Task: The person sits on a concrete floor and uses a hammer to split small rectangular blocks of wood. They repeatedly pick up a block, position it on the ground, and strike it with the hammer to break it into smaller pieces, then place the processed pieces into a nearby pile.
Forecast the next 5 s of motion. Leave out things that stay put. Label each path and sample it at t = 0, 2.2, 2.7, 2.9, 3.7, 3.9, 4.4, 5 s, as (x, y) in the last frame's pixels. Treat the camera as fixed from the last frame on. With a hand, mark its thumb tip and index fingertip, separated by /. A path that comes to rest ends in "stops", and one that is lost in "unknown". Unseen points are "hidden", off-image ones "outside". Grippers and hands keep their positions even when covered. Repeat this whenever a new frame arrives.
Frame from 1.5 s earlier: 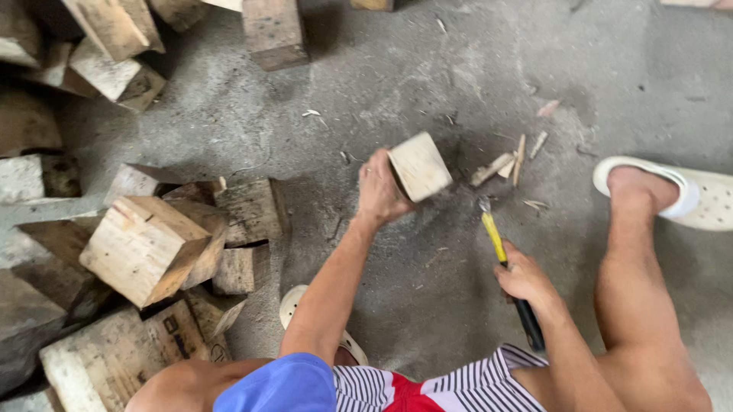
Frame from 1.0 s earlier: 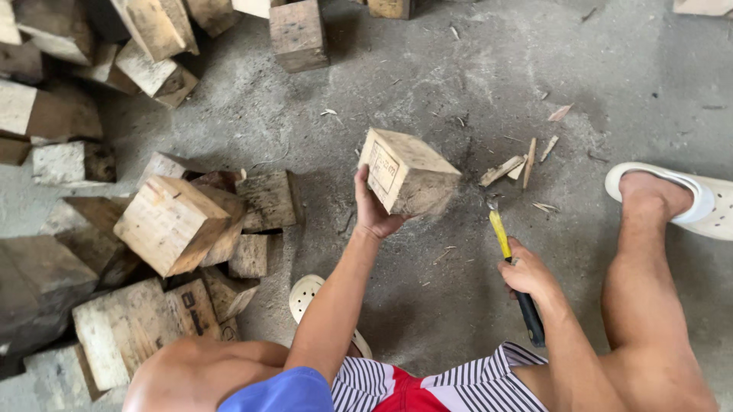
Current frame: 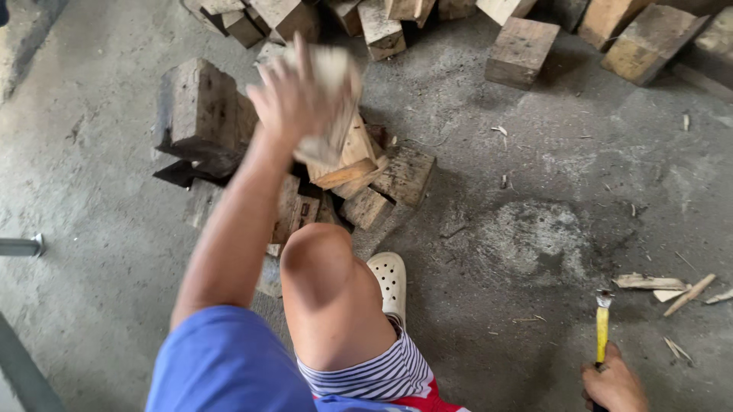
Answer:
claw hammer with yellow and black handle: (601, 349) hidden (571, 286) (554, 301) (527, 304) (545, 307) outside (570, 246)
large pale wood block with black stamp: (321, 103) (321, 132) stops
pale wood block with nail holes and chipped edge: (409, 8) (441, 9) (548, 162) (549, 187) (534, 185) (541, 193) stops
left hand: (344, 89)/(305, 58) (451, 22)/outside (545, 176)/(543, 119) (539, 208)/(540, 144) (525, 191)/(521, 139) (519, 210)/(525, 151) (540, 214)/(525, 156) (515, 209)/(529, 158)

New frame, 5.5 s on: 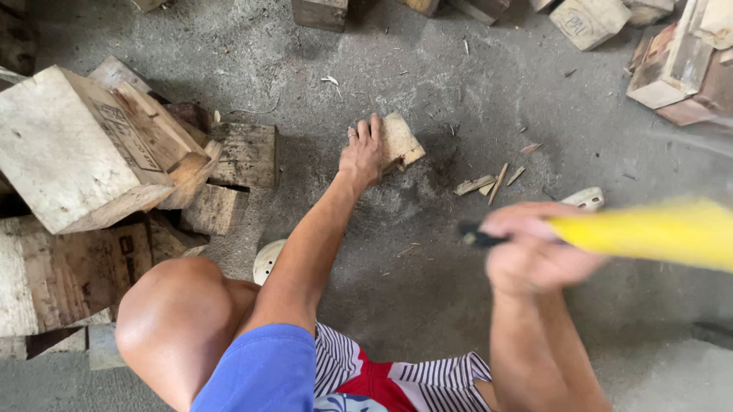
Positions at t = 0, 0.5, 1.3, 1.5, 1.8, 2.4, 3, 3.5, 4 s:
claw hammer with yellow and black handle: (607, 232) (424, 203) (414, 208) (414, 209) (417, 206) (428, 199) (424, 202) (432, 213) (555, 272)
left hand: (382, 168)/(372, 111) (394, 168)/(375, 111) (380, 162)/(380, 107) (382, 165)/(378, 111) (370, 158)/(380, 109) (376, 165)/(381, 112) (396, 166)/(382, 109) (371, 156)/(387, 109) (399, 171)/(388, 112)
right hand: (529, 217)/(532, 212) (416, 217)/(429, 216) (409, 232)/(410, 240) (410, 233)/(415, 241) (415, 235)/(421, 242) (422, 218)/(416, 225) (412, 233)/(416, 236) (431, 248)/(436, 259) (450, 231)/(460, 236)

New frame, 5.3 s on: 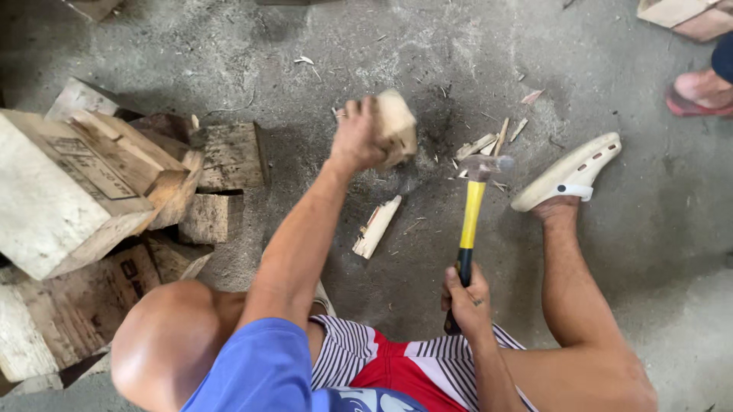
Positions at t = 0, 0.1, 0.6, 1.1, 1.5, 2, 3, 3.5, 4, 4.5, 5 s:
claw hammer with yellow and black handle: (468, 235) (455, 242) (445, 225) (445, 245) (454, 252) (452, 252) (458, 255) (465, 256) (450, 261) (455, 265) (456, 259)
pale wood block with nail holes and chipped edge: (392, 126) (390, 138) (377, 130) (377, 130) (377, 130) (377, 130) (377, 130) (377, 130) (373, 134) (390, 130) (391, 103)
long split-off wood piece: (377, 227) (377, 227) (377, 227) (445, 184) (524, 129) stops
left hand: (383, 163)/(368, 108) (383, 159)/(357, 111) (372, 173)/(349, 155) (437, 210)/(428, 178) (432, 201)/(440, 162) (433, 188)/(435, 178) (448, 189)/(445, 185) (441, 200)/(446, 165) (342, 151)/(352, 92) (358, 128)/(372, 143) (374, 129)/(362, 97)
right hand: (448, 270)/(451, 276) (440, 274)/(441, 278) (432, 240)/(438, 240) (430, 263)/(435, 260) (446, 274)/(441, 257) (441, 272)/(437, 259) (445, 275)/(445, 265) (461, 271)/(451, 264) (437, 268)/(437, 260) (445, 267)/(443, 261) (445, 265)/(444, 257)

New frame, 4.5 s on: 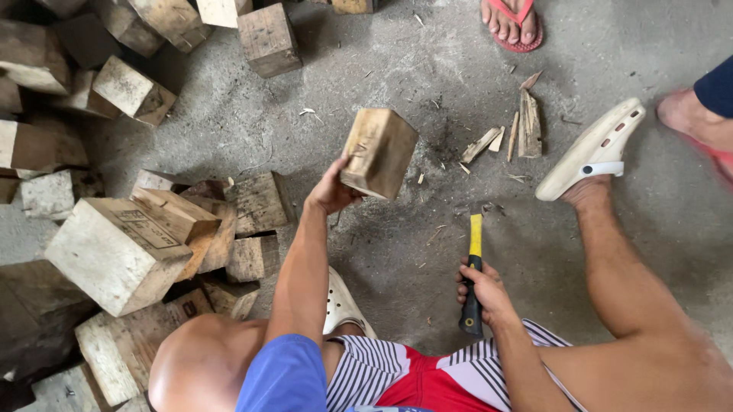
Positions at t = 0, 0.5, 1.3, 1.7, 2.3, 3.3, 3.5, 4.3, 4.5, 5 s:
claw hammer with yellow and black handle: (474, 263) (474, 257) (461, 200) (416, 186) (429, 180) (468, 205) (465, 229) (453, 215) (453, 192) (716, 133)
pale wood block with nail holes and chipped edge: (379, 152) (369, 129) (381, 158) (383, 158) (387, 157) (394, 155) (392, 178) (392, 154) stops
left hand: (347, 157)/(368, 168) (355, 153)/(346, 131) (388, 196)/(348, 157) (388, 195)/(351, 155) (388, 194)/(355, 158) (383, 193)/(360, 152) (362, 193)/(373, 148) (389, 197)/(356, 148) (391, 196)/(353, 148) (384, 191)/(351, 148)
right hand: (464, 267)/(462, 262) (463, 265)/(462, 257) (440, 231)/(450, 226) (410, 204)/(417, 199) (497, 162)/(503, 162) (446, 227)/(454, 234) (450, 245)/(458, 249) (438, 233)/(447, 243) (427, 215)/(438, 217) (553, 147)/(539, 138)

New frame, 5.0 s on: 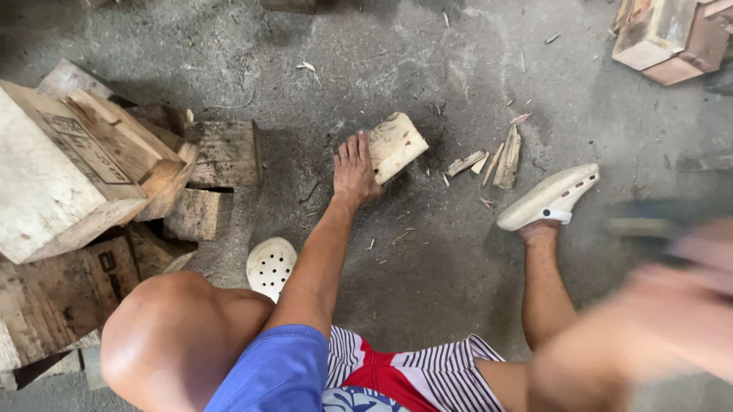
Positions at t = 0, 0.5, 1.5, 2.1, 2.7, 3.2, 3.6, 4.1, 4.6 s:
claw hammer with yellow and black handle: (676, 227) (450, 215) (454, 221) (439, 244) (438, 244) (442, 249) (471, 235) (485, 231) (434, 239)
pale wood block with nail holes and chipped edge: (394, 148) (394, 150) (398, 148) (389, 124) (416, 127) (388, 163) (388, 160) (386, 164) (380, 157)
left hand: (376, 187)/(357, 131) (379, 186)/(360, 131) (385, 188)/(366, 130) (357, 130)/(385, 141) (386, 125)/(416, 130) (374, 214)/(377, 153) (369, 212)/(359, 159) (380, 208)/(365, 159) (392, 215)/(359, 155)
right hand: (545, 194)/(532, 181) (428, 225)/(436, 234) (427, 238)/(433, 244) (423, 256)/(432, 258) (422, 258)/(430, 258) (425, 260)/(434, 260) (433, 237)/(439, 242) (439, 240)/(444, 244) (417, 259)/(437, 248)

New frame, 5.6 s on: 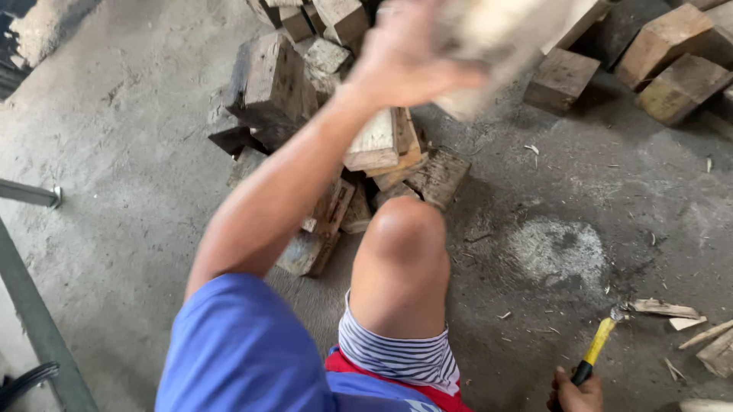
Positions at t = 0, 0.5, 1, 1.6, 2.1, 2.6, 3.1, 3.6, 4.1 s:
claw hammer with yellow and black handle: (592, 353) (598, 345) (604, 338) (595, 268) (603, 268) (590, 237) (571, 212) (536, 332) (588, 332)
pale wood block with nail holes and chipped edge: (498, 46) (216, 109) (298, 148) (277, 172) stops
pale wood block with dark rough end: (340, 17) (340, 17) (340, 17) (340, 17) (340, 17) outside outside (620, 241) (630, 223)
left hand: (484, 76)/outside (212, 157)/(171, 90) (292, 190)/(265, 131) outside (502, 53)/(460, 37) (493, 41)/(448, 35) (540, 41)/(554, 67) (556, 268)/(608, 222) (544, 257)/(558, 191)

